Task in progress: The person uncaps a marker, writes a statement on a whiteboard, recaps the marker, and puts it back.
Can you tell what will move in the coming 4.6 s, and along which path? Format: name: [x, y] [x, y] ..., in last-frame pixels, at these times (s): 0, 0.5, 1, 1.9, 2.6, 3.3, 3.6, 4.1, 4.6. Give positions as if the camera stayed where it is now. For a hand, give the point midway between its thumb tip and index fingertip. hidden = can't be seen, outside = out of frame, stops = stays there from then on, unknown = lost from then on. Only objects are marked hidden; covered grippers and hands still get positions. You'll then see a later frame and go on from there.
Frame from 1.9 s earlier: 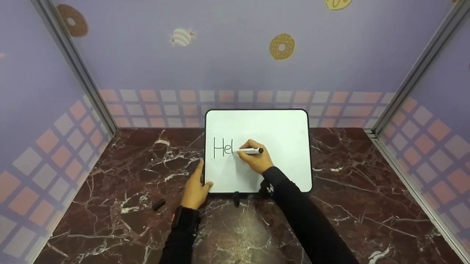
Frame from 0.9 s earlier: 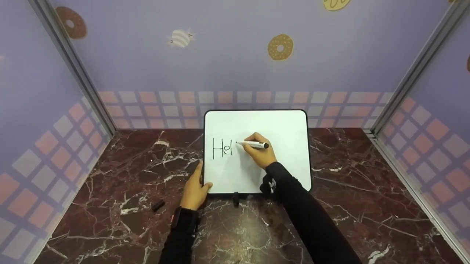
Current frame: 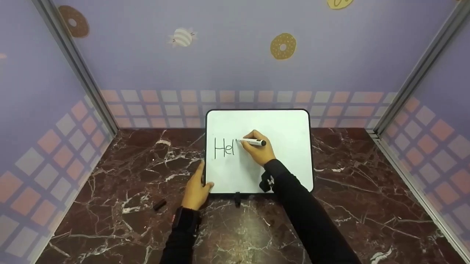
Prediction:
white marker with black end: [252, 141] [252, 145] [253, 151] [258, 150] [256, 146] [255, 148] [256, 150] [259, 150] [260, 148]
right hand: [240, 139] [240, 143] [241, 149] [245, 148] [245, 143] [243, 146] [245, 148] [247, 148] [248, 146]

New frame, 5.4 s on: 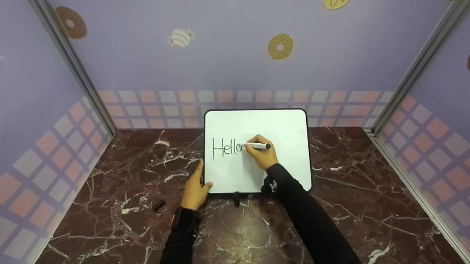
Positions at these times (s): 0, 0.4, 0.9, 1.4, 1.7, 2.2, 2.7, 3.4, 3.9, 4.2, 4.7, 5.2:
white marker with black end: [256, 145] [256, 145] [262, 144] [264, 144] [263, 144] [265, 149] [267, 151] [267, 151] [267, 149] [268, 146] stops
right hand: [244, 143] [243, 143] [250, 141] [252, 140] [251, 141] [253, 146] [255, 149] [255, 148] [255, 147] [256, 143] stops

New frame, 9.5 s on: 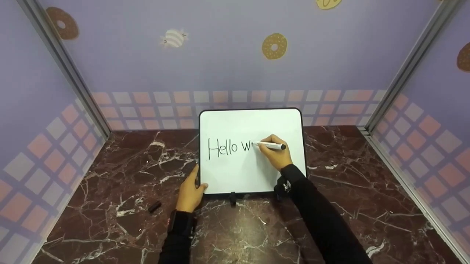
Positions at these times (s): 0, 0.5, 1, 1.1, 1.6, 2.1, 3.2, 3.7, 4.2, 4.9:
white marker with black end: [270, 145] [269, 146] [270, 148] [271, 148] [273, 147] [273, 145] [280, 143] [274, 144] [274, 143] [276, 147]

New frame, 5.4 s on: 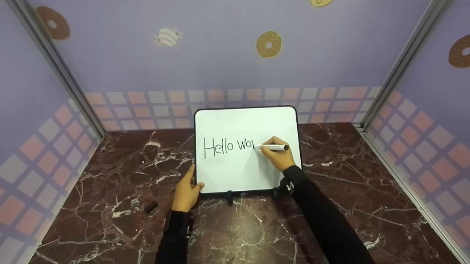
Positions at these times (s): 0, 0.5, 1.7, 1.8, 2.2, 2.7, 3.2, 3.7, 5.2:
white marker with black end: [272, 147] [272, 144] [275, 142] [276, 140] [275, 138] [274, 138] [274, 142] [274, 145] [279, 142]
right hand: [260, 145] [259, 142] [263, 138] [264, 137] [263, 135] [262, 135] [262, 139] [262, 142] [268, 138]

